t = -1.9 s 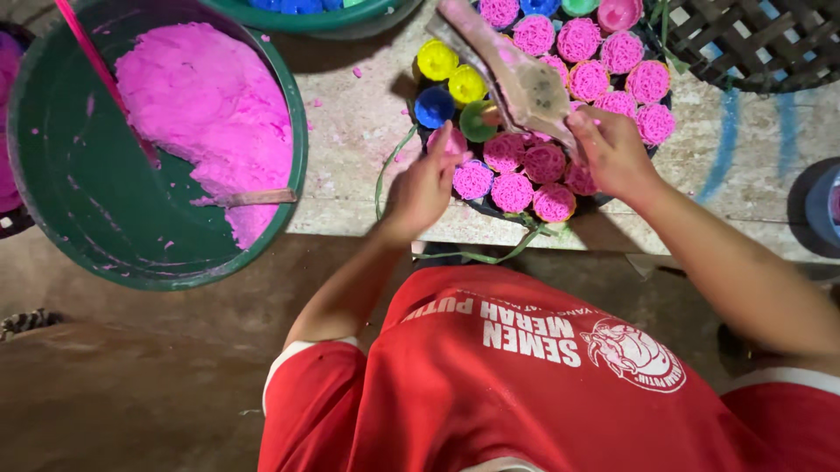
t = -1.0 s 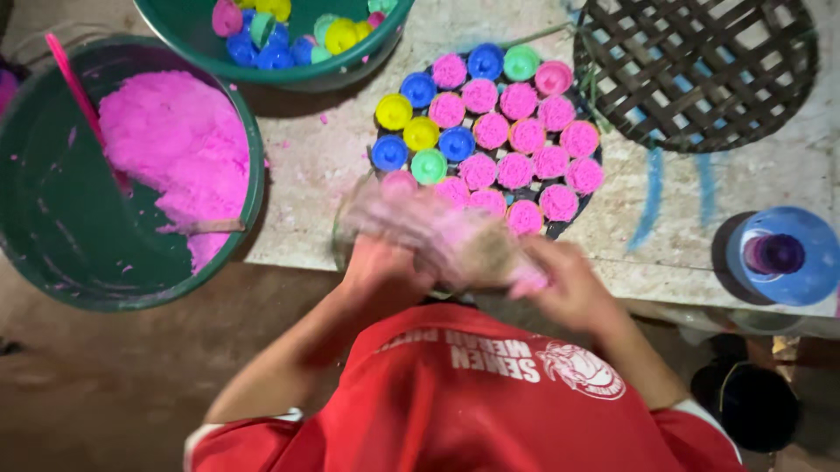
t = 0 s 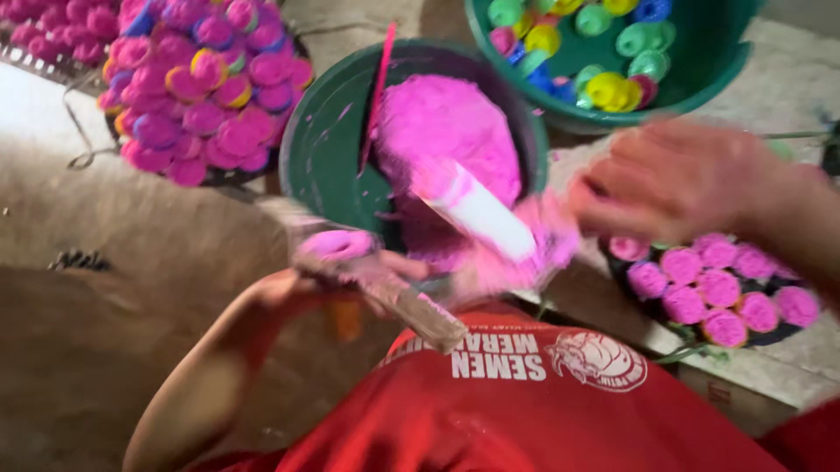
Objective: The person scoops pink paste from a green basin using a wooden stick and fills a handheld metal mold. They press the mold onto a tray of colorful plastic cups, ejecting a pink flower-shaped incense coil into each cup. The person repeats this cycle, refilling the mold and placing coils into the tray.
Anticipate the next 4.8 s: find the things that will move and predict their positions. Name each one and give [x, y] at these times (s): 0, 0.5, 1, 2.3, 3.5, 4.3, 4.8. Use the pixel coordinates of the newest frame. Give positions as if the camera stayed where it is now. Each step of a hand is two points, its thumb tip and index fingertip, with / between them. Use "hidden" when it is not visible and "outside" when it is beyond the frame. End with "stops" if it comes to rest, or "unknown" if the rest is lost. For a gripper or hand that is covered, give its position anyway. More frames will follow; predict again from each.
hinged hand press mold with brass nozzle: [413, 269] [300, 185] [307, 184] [343, 183] [328, 177] [300, 133] [337, 178]
flat wooden stick: [440, 205] [456, 208] [504, 184] [499, 159] [526, 177] [408, 185] [482, 169]
left hand: [418, 319]/[425, 304] [324, 196]/[303, 180] [341, 186]/[299, 155] [380, 203]/[366, 165] [350, 189]/[330, 152] [332, 158]/[294, 108] [371, 208]/[343, 144]
right hand: [589, 178]/[576, 187] [455, 230]/[434, 206] [447, 193]/[441, 183] [415, 192]/[397, 177] [433, 200]/[413, 179] [396, 201]/[384, 168] [403, 199]/[404, 188]

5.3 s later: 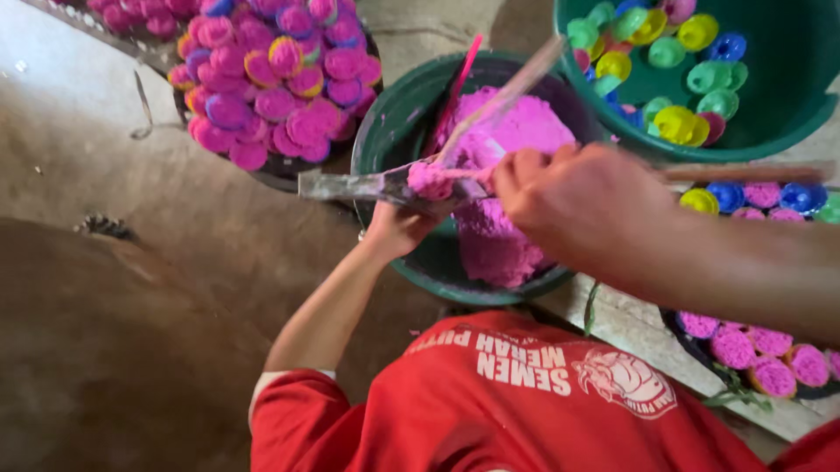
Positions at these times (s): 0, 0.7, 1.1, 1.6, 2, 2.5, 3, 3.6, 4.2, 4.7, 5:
hinged hand press mold with brass nozzle: [427, 170] [396, 159] [400, 146] [357, 109] [638, 255] [807, 286] [780, 304] [742, 255] [737, 250] [739, 242] [740, 240]
flat wooden stick: [630, 174] [538, 171] [492, 193] [503, 232] [475, 226] stops
left hand: [451, 208]/[442, 167] [389, 165]/[381, 126] [424, 168]/[402, 132] [391, 149]/[382, 131] [579, 294]/[600, 263] [794, 360]/[834, 292] [703, 214]/[797, 154] [619, 168]/[645, 169] [633, 158]/[650, 168] [635, 145]/[660, 154] [642, 141]/[666, 149]
right hand: [546, 195]/[542, 180] [551, 194]/[516, 148] [509, 220]/[498, 196] [532, 257]/[521, 200] [812, 218]/[832, 108] [835, 332]/outside outside/[806, 357] [811, 281]/[781, 323] [793, 285]/[765, 315] [793, 271]/[762, 296] [791, 271]/[802, 318]

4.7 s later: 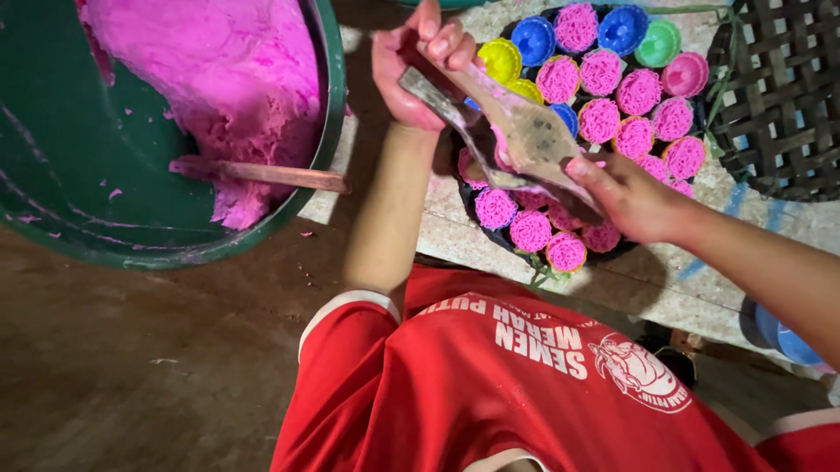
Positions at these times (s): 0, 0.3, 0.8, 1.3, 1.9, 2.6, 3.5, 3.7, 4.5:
hinged hand press mold with brass nozzle: [522, 138] [526, 132] [534, 128] [611, 107] [569, 127] [572, 119] [579, 100] [570, 111] [677, 184]
left hand: [392, 26]/[422, 37] [398, 18]/[426, 28] [456, 97]/[480, 100] [502, 131]/[494, 76] [491, 5]/[508, 37] outside/[514, 22] outside/[541, 3] [505, 40]/[539, 72] [484, 148]/[510, 104]
right hand: [572, 160]/[556, 185] [576, 154]/[591, 197] [605, 153]/[565, 154] [654, 158]/[604, 180] [600, 158]/[603, 193] [604, 149]/[596, 154] [609, 133]/[605, 154] [608, 149]/[593, 155] [687, 251]/[637, 211]

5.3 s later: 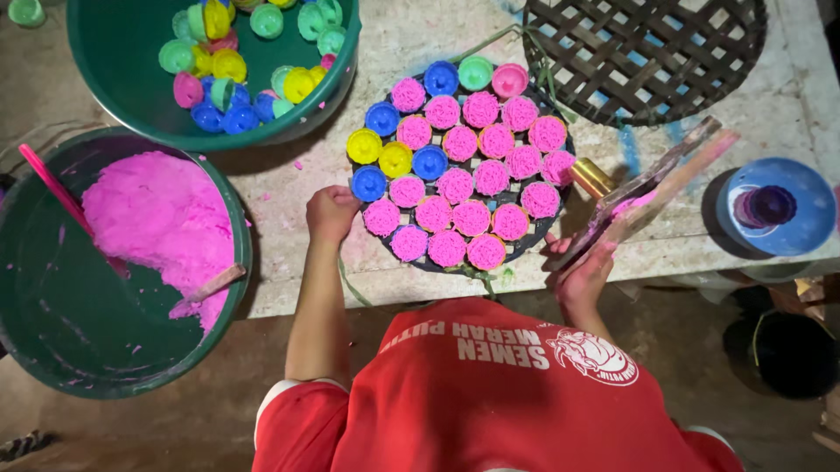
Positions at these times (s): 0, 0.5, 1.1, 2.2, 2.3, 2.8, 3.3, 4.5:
hinged hand press mold with brass nozzle: [627, 207] [614, 120] [565, 23] outside outside outside outside outside
flat wooden stick: [210, 287] [210, 287] [210, 287] [210, 287] [210, 287] [197, 319] [218, 336] [69, 329]
round woven tray of colorful cups: [459, 170] [442, 180] [441, 215] stops
left hand: [358, 199]/[351, 196] [383, 267]/[372, 270] [369, 360]/[370, 327] outside outside outside outside [4, 441]/outside
right hand: [617, 248]/[575, 242] [617, 159]/[583, 163] [563, 105]/[561, 107] [104, 378]/[86, 365] [7, 325]/outside [146, 369]/[149, 350] [199, 352]/[165, 359] [16, 396]/[5, 386]

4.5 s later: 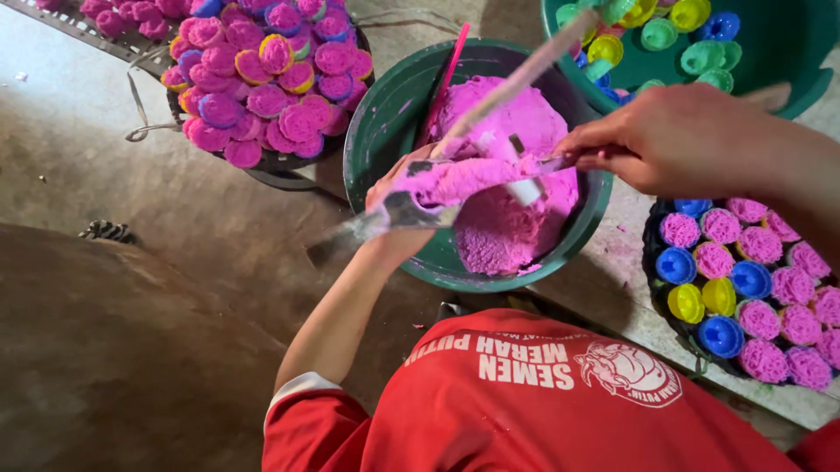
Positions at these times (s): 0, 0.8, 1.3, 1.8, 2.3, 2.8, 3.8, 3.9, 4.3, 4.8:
hinged hand press mold with brass nozzle: [430, 184] [434, 192] [440, 179] [401, 139] [393, 133] [442, 181] [440, 162] [444, 177] [407, 127] [394, 118]
flat wooden stick: [604, 147] [545, 186] [565, 173] [474, 180] [464, 195] [551, 193] [574, 186] [555, 197] [470, 157] [474, 186]
left hand: [458, 193]/[448, 159] [457, 223]/[457, 189] [464, 215]/[449, 166] [420, 157]/[401, 125] [412, 142]/[388, 111] [460, 220]/[453, 158] [460, 196]/[448, 131] [456, 198]/[445, 135] [423, 139]/[394, 101] [420, 132]/[384, 101]
right hand: [583, 171]/[555, 156] [505, 214]/[493, 196] [506, 209]/[495, 188] [501, 218]/[469, 166] [481, 221]/[469, 188] [493, 213]/[489, 194] [496, 199]/[496, 181] [501, 209]/[494, 193] [502, 194]/[466, 138] [493, 206]/[483, 176]

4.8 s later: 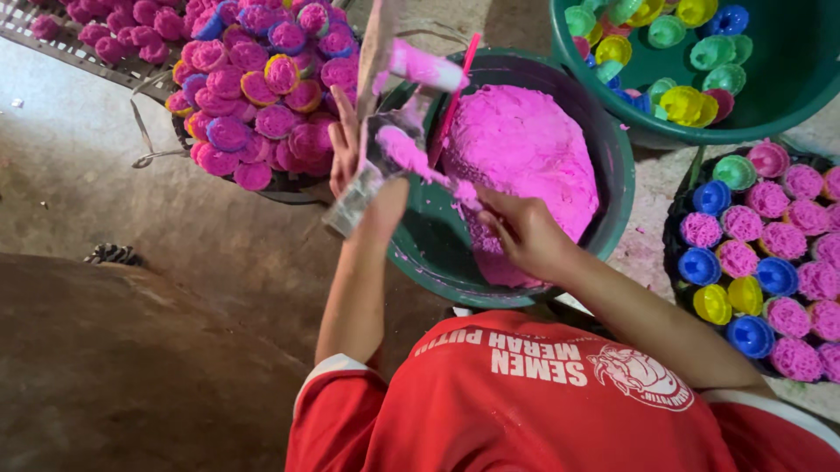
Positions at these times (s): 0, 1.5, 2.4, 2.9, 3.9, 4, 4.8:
hinged hand press mold with brass nozzle: [383, 131] [827, 274] outside outside [804, 320] [808, 312] [749, 275]
flat wooden stick: [466, 194] [499, 208] stops
left hand: [410, 144]/[372, 115] [763, 302]/[779, 263] [683, 301]/[704, 267] [682, 324]/[700, 273] [742, 226]/[793, 207] [740, 216]/[788, 200] [672, 176]/[695, 180]
right hand: [484, 212]/[473, 183] outside outside outside outside/[839, 403] outside [805, 330]/[772, 357]

